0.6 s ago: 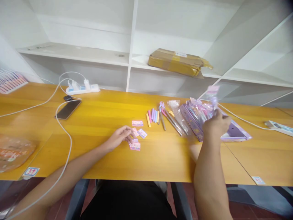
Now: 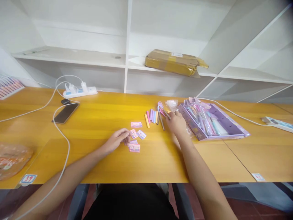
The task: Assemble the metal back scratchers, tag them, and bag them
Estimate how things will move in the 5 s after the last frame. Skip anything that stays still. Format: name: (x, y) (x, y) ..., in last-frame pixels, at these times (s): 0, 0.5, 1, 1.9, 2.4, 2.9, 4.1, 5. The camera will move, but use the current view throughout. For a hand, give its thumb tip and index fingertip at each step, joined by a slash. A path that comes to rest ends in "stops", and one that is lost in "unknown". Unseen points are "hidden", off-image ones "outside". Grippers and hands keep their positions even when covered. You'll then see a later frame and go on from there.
metal back scratcher with purple claw: (164, 112) (166, 115) (173, 105) (148, 117) (148, 117) (137, 128) (155, 129) (153, 128)
purple handle grip: (151, 115) (151, 115) (151, 115) (151, 115) (138, 123) (124, 131) (129, 139) (127, 139)
left hand: (130, 132)/(130, 137) (130, 133)/(130, 137) (131, 133)/(130, 138) (131, 135)/(131, 140) (131, 135)/(131, 139) (129, 130)/(128, 137) (133, 139)/(132, 146) (133, 140)/(137, 134)
right hand: (167, 117)/(169, 115) (169, 116)/(169, 116) (168, 112)/(171, 110) (149, 123)/(153, 122) (149, 126)/(153, 130) (139, 135)/(141, 141) (149, 127)/(143, 134) (147, 127)/(139, 134)

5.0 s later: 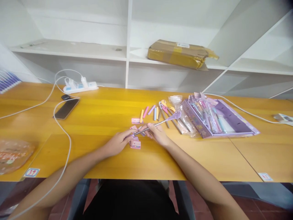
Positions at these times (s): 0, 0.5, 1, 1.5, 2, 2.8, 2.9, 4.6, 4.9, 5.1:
metal back scratcher with purple claw: (155, 125) (152, 125) (151, 129) (148, 130) (144, 132) (141, 134) (141, 134) (144, 127) (157, 135) (159, 135)
purple handle grip: (128, 136) (131, 135) hidden hidden hidden hidden hidden hidden hidden (95, 136)
left hand: (133, 137)/(138, 131) (134, 135)/(138, 135) (133, 139)/(138, 137) (134, 139)/(137, 141) (134, 139)/(139, 137) (135, 140)/(140, 137) (135, 140)/(140, 137) (110, 133)/(106, 134) (95, 138)/(91, 139) (94, 137)/(91, 139)
right hand: (148, 123)/(140, 131) (177, 108)/(166, 106) (169, 112)/(162, 117) (161, 115)/(155, 120) (153, 119)/(149, 121) (147, 123)/(144, 125) (147, 123)/(144, 125) (184, 128)/(175, 125) (223, 136)/(213, 130) (225, 137)/(216, 129)

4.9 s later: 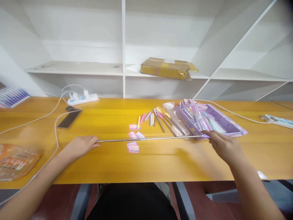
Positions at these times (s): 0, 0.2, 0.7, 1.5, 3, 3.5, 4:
metal back scratcher with purple claw: (153, 139) (155, 138) (157, 135) (136, 143) (154, 139) (137, 141) (137, 147)
purple handle grip: hidden (96, 142) (101, 140) (124, 146) (93, 145) (127, 145) (125, 149)
left hand: (97, 144)/(93, 146) (96, 142)/(93, 145) (94, 141)/(95, 142) (122, 148)/(119, 150) (86, 146)/(86, 149) (118, 148)/(119, 148) (117, 153)/(118, 154)
right hand: (212, 137)/(203, 132) (215, 138)/(207, 131) (213, 133)/(212, 134) (147, 143)/(148, 144) (214, 138)/(214, 140) (160, 139)/(159, 141) (151, 146)/(153, 149)

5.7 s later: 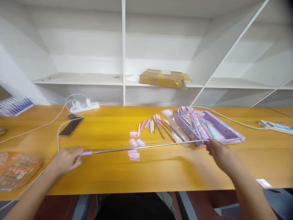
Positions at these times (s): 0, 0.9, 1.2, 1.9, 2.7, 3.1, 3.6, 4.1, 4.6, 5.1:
metal back scratcher with purple claw: (146, 147) (137, 132) (142, 138) (138, 130) (142, 136) (156, 126) (141, 135) (138, 138) (129, 132) (126, 134)
purple handle grip: hidden (130, 137) (132, 141) (131, 136) (137, 144) hidden hidden hidden (138, 137) (135, 137)
clear plastic sleeve bag: (176, 124) (173, 120) (175, 122) (204, 103) (132, 138) (116, 125) (107, 123) (112, 126) (110, 124) (113, 130)
right hand: (208, 144)/(209, 148) (170, 125)/(170, 125) (176, 128)/(180, 127) (190, 116)/(187, 115) (139, 138)/(137, 139) (157, 127)/(152, 133) (144, 137)/(142, 137) (140, 140)/(139, 140) (142, 139)/(140, 141) (141, 140)/(137, 138)

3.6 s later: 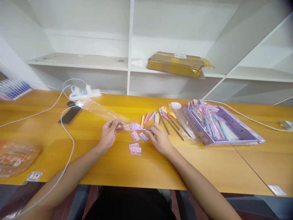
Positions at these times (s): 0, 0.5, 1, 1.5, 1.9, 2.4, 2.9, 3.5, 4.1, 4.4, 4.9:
metal back scratcher with purple claw: (144, 129) (140, 131) (131, 125) (127, 127) (128, 127) (126, 128) (122, 124) (129, 125) (128, 125) (131, 127) (139, 141)
purple handle grip: hidden hidden (140, 130) (138, 131) (137, 135) (134, 137) (128, 132) (133, 134) (134, 134) (136, 138) (140, 154)
clear plastic sleeve bag: (106, 114) (112, 118) (110, 116) (113, 122) (119, 121) (121, 123) (121, 123) (128, 123) (126, 121) (128, 122) (138, 137)
left hand: (118, 120)/(119, 123) (128, 127)/(130, 129) (118, 119)/(119, 120) (128, 127)/(128, 129) (127, 127)/(128, 128) (133, 134)/(136, 134) (134, 136)/(134, 134) (136, 139)/(136, 135) (138, 142)/(137, 134) (139, 145)/(139, 138) (142, 157)/(138, 158)
right hand: (147, 131)/(145, 131) (143, 135)/(141, 134) (145, 134)/(142, 135) (143, 135)/(140, 132) (144, 140)/(142, 136) (139, 144)/(143, 140) (140, 152)/(138, 136) (141, 143)/(139, 142) (140, 142)/(142, 142) (140, 140)/(145, 147) (143, 138)/(142, 141)

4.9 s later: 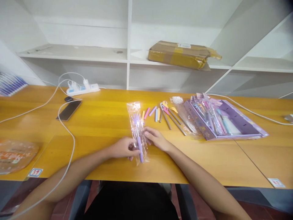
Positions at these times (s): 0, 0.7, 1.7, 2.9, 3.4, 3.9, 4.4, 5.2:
metal back scratcher with purple claw: (139, 137) (132, 160) (133, 167) (136, 167) stops
purple handle grip: (141, 150) (133, 175) (132, 184) (135, 185) stops
clear plastic sleeve bag: (138, 133) (133, 165) (134, 168) (136, 171) stops
small purple label tag: (144, 132) (144, 132) hidden (142, 127) (138, 131) (137, 132) (137, 133) (137, 136)
left hand: (142, 153)/(138, 153) (132, 127)/(131, 126) (133, 129)/(136, 132) (137, 134)/(142, 133) (137, 133)/(141, 134) (137, 134)/(140, 134) (136, 132)/(140, 134) (137, 134)/(141, 136)
right hand: (143, 134)/(142, 136) (138, 144)/(140, 149) (143, 142)/(144, 142) (148, 128)/(148, 129) (146, 132)/(143, 129) (145, 134)/(139, 129) (146, 136)/(140, 131) (143, 137)/(138, 135)

